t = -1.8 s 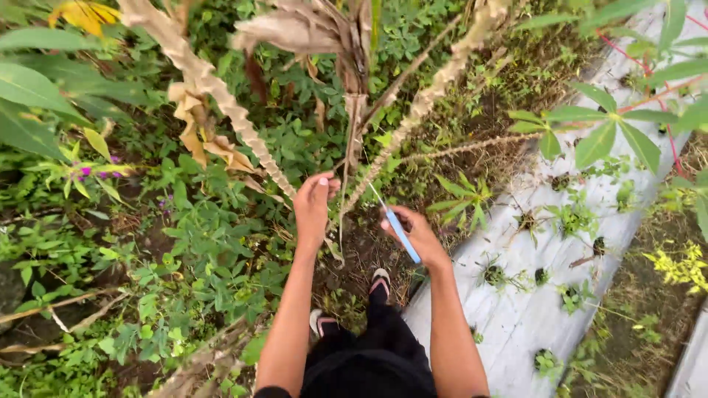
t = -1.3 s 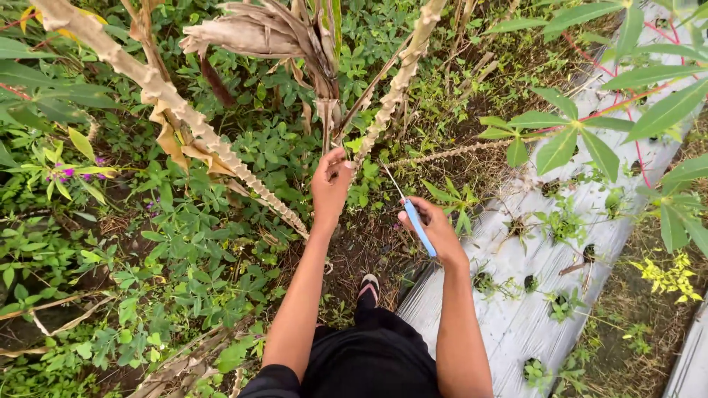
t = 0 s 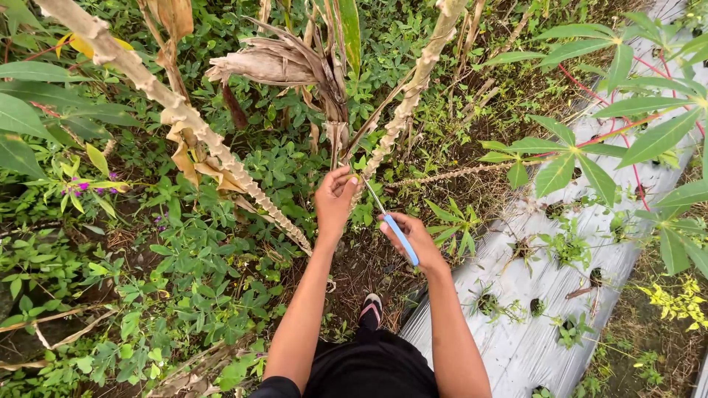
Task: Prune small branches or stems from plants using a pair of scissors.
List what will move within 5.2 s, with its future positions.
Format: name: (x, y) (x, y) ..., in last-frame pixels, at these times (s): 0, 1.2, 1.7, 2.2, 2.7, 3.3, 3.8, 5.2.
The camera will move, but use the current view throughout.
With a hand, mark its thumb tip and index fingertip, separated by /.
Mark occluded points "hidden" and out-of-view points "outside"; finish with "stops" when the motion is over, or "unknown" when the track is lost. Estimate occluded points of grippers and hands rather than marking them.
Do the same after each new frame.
blue-handled scissors: (389, 220) (409, 216) (407, 219) (404, 223) (410, 225) (412, 231) (420, 236) (413, 235)
left hand: (353, 180)/(350, 168) (367, 176)/(365, 164) (361, 182)/(367, 172) (357, 186)/(365, 181) (374, 187)/(378, 178) (380, 198)/(384, 193) (378, 193)/(385, 180) (376, 190)/(377, 184)
right hand: (380, 226)/(377, 219) (401, 224)/(397, 215) (399, 226)/(396, 216) (395, 230)/(392, 221) (403, 234)/(400, 223) (402, 237)/(400, 224) (408, 242)/(406, 228) (402, 246)/(401, 228)

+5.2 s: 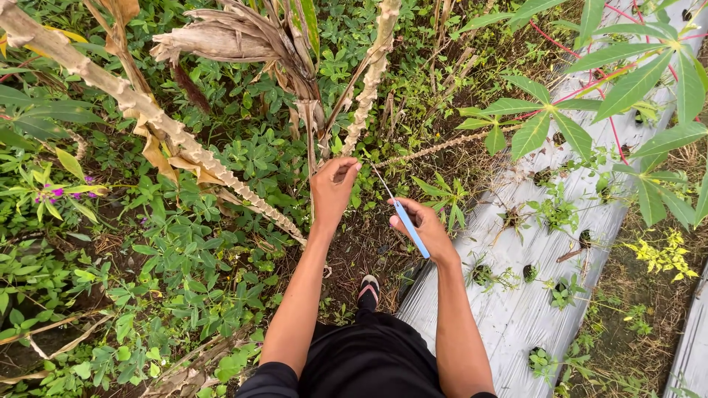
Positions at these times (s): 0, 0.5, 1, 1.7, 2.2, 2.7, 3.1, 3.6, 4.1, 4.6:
blue-handled scissors: (399, 209) (388, 210) (382, 208) (351, 202) (380, 203) (395, 195) (393, 190) (392, 194) (393, 197) (402, 202)
left hand: (358, 166)/(358, 160) (357, 175)/(354, 172) (326, 172)/(323, 161) (308, 176)/(307, 166) (330, 172)/(326, 156) (356, 167)/(345, 157) (354, 166)/(344, 153) (346, 171)/(337, 169) (359, 179)/(347, 165) (363, 183)/(349, 164)
right hand: (389, 220)/(387, 203) (378, 218)/(377, 207) (372, 216)/(370, 205) (342, 206)/(342, 212) (372, 210)/(369, 209) (388, 200)/(384, 199) (387, 196)/(383, 194) (386, 199)/(384, 194) (386, 202)/(385, 198) (394, 207)/(394, 201)

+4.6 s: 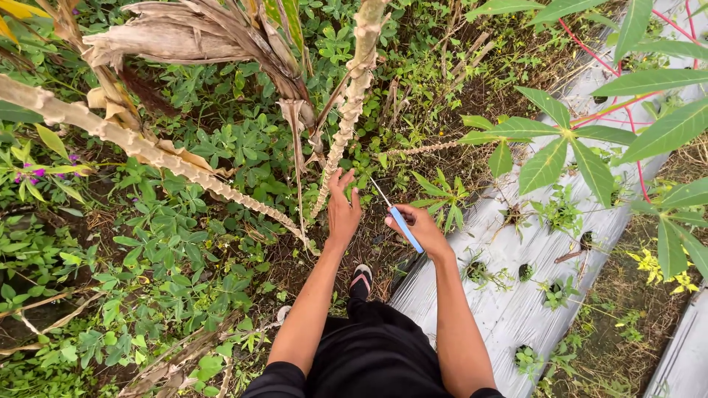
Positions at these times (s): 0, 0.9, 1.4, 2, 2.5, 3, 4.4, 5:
blue-handled scissors: (395, 213) (382, 216) (372, 212) (375, 217) (365, 223) (356, 218) (360, 211) (376, 214)
left hand: (354, 189)/(340, 169) (332, 198)/(329, 184) (343, 195)/(348, 180) (338, 188)/(346, 179) (331, 192)/(334, 184) (317, 194)/(320, 185) (313, 184)/(316, 175) (333, 172)/(330, 164)
right hand: (386, 219)/(387, 211) (370, 220)/(375, 218) (361, 220)/(374, 206) (364, 219)/(367, 215) (352, 227)/(361, 222) (344, 223)/(355, 219) (349, 212)/(351, 212) (365, 221)/(367, 211)

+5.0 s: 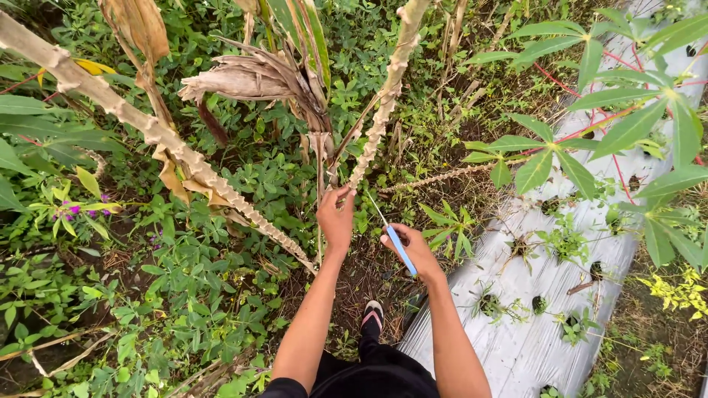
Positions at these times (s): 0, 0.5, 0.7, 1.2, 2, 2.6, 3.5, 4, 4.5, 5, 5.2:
left hand: (351, 193)/(348, 187) (350, 201)/(349, 194) (351, 202)/(350, 196) (344, 203)/(337, 199) (354, 196)/(351, 191) (338, 193)/(336, 194) (365, 197)/(348, 175) (354, 203)/(343, 186) (346, 208)/(340, 194) (349, 204)/(342, 194) (348, 208)/(346, 202)

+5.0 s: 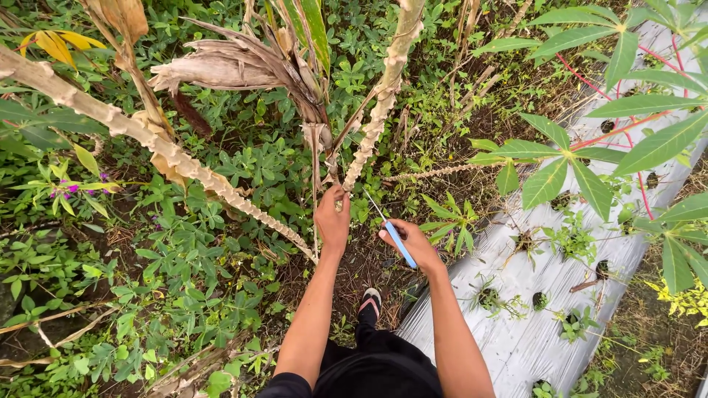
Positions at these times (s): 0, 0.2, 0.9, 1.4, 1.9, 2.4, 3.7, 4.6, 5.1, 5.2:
blue-handled scissors: (389, 227) (391, 229) (392, 243) (395, 242) (395, 237) (390, 229) (387, 232) (391, 227) (397, 222) (397, 223)
left hand: (347, 196)/(339, 185) (346, 200)/(343, 193) (362, 210)/(361, 203) (359, 207)/(360, 199) (371, 212)/(367, 205) (349, 207)/(344, 199) (339, 203)/(338, 200) (349, 199)/(341, 190) (334, 199)/(335, 195) (331, 201)/(334, 197)
right hand: (379, 234)/(381, 226) (381, 234)/(382, 229) (381, 252)/(383, 240) (385, 251)/(386, 239) (386, 243)/(387, 235) (381, 236)/(381, 229) (378, 239)/(380, 233) (381, 231)/(383, 225) (386, 227)/(385, 217) (385, 228)/(386, 218)

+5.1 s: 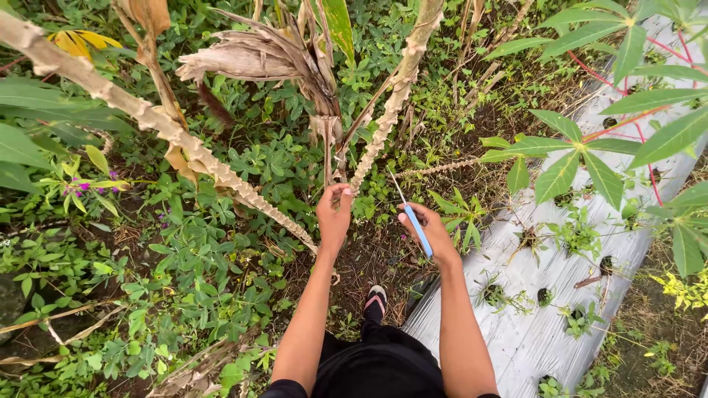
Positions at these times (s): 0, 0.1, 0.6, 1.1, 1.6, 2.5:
left hand: (347, 190)/(348, 187) (345, 193)/(347, 189) (330, 195)/(334, 191) stops
right hand: (399, 217)/(397, 208) (398, 218)/(397, 209) (395, 225)/(398, 215) (402, 230)/(402, 220) (397, 230)/(395, 223) (395, 229)/(395, 220)

